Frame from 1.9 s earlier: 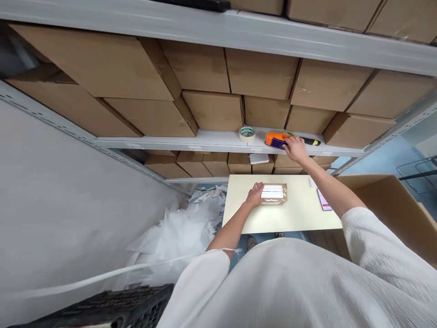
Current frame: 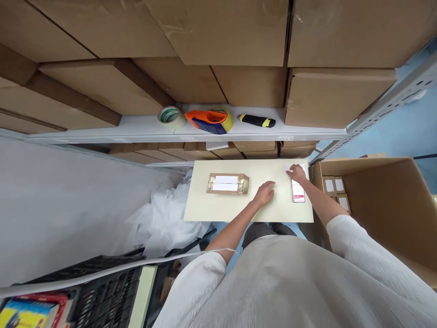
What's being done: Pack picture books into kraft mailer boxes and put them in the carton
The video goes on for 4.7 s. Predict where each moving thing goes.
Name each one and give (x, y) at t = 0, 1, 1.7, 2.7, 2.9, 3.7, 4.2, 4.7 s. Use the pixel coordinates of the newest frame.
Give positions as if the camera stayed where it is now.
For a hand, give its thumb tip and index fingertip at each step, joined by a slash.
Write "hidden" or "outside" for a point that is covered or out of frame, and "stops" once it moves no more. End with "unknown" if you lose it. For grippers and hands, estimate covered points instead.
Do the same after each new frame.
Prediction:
white shipping label: (298, 170) (294, 166) (295, 167) (274, 175) (275, 178) (203, 200) (194, 198) (198, 196)
left hand: (272, 191)/(276, 183) (291, 171)/(289, 166) (280, 172)/(281, 166) (271, 176)/(267, 167) (267, 174)/(261, 165) (213, 180)/(212, 175) (212, 186)/(211, 182) (212, 187)/(215, 183)
right hand: (287, 172)/(289, 171) (297, 169)/(296, 169) (314, 168)/(313, 168) (307, 172)/(305, 167) (285, 181)/(285, 174) (238, 184)/(241, 183) (232, 185)/(236, 182) (236, 185)/(237, 181)

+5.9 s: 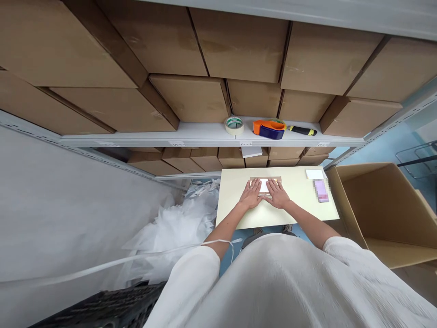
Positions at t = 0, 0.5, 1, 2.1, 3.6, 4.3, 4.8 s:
taped kraft mailer box: (265, 188) (267, 187) (270, 192) (385, 214) (351, 222) (339, 225) (341, 224)
white shipping label: (264, 186) (266, 185) (271, 190) (392, 215) (355, 221) (341, 223) (344, 222)
left hand: (263, 196)/(263, 181) (258, 198)/(256, 179) (259, 202)/(265, 181) (364, 217)/(381, 208) (341, 208)/(343, 207) (331, 215)/(331, 215) unknown
right hand: (263, 198)/(266, 182) (275, 197)/(278, 178) (279, 205)/(277, 181) (390, 234)/(405, 219) (358, 233)/(361, 227) (341, 231)/(345, 226) (344, 232)/(349, 227)

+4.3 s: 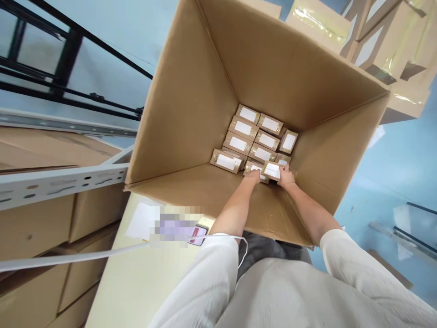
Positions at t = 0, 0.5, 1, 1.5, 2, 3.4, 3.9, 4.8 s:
taped kraft mailer box: (274, 171) (275, 168) (276, 164) (276, 164) (278, 164) (277, 179) (277, 181) (279, 190)
white shipping label: (274, 170) (275, 167) (277, 163) (276, 163) (278, 163) (277, 178) (277, 180) (279, 190)
right hand: (279, 184)/(279, 168) (282, 182)/(283, 166) (283, 175)/(286, 157) (285, 172)/(286, 155) (286, 168)/(288, 155) (270, 186)/(272, 175) (262, 187)/(267, 179) (277, 179)/(278, 173)

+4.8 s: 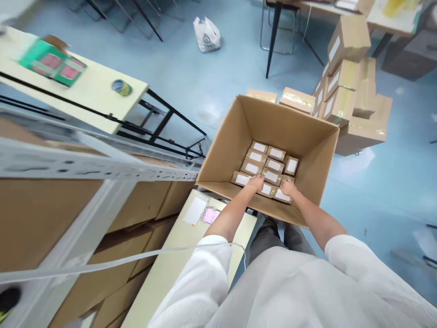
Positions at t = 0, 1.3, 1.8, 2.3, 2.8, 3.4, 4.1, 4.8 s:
left hand: (262, 186)/(265, 180) outside outside outside outside outside unknown
right hand: (281, 186)/(281, 183) (184, 323)/(175, 322) outside outside outside outside outside outside

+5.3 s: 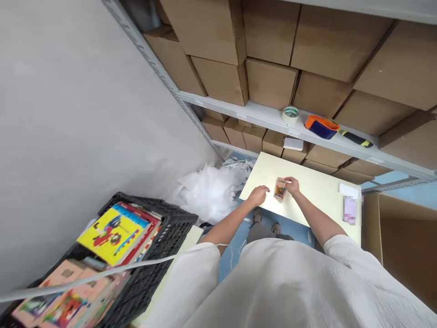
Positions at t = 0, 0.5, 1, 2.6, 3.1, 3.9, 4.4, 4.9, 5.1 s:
small pink picture book: (280, 189) (274, 182) (276, 181) (266, 179) (270, 179) (262, 175) (263, 168) (263, 163) (262, 163)
left hand: (264, 193)/(270, 192) (265, 181)/(267, 183) (266, 181)/(268, 183) (257, 181)/(261, 179) (265, 179)/(266, 180) (255, 185)/(262, 180) (255, 181)/(261, 172) (256, 176)/(262, 168) (255, 178)/(261, 169)
right hand: (285, 183)/(284, 180) (282, 183)/(281, 180) (280, 186)/(281, 185) (272, 183)/(272, 181) (274, 176)/(273, 179) (264, 189)/(261, 185) (264, 189)/(262, 177) (264, 183)/(263, 172) (268, 185)/(266, 173)

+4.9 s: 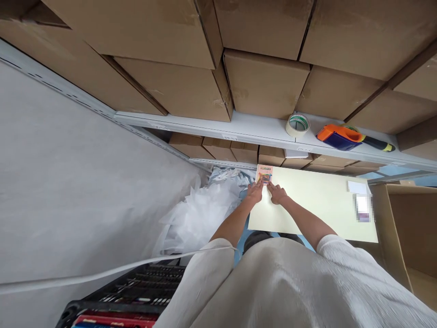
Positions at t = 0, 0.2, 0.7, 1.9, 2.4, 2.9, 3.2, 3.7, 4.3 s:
orange and blue tape dispenser: (340, 138) (340, 138) (340, 138) (340, 138) (340, 138) (340, 138) (340, 138) (340, 138) (346, 197)
black and yellow utility knife: (378, 144) (378, 144) (378, 144) (389, 181) (355, 210) (358, 216) stops
left hand: (261, 194)/(264, 181) (261, 196)/(265, 183) (280, 200)/(281, 202) (316, 217)/(319, 214) (313, 220)/(316, 217) (307, 218)/(311, 215) (305, 211)/(309, 210) (299, 211)/(304, 209) (308, 218)/(312, 217)
right hand: (271, 199)/(266, 185) (278, 201)/(271, 187) (330, 192)/(324, 184) (377, 187)/(379, 180) (350, 215)/(349, 211) (357, 196)/(353, 193) (357, 157)/(354, 145) (345, 145)/(344, 141) (345, 205)/(346, 204)

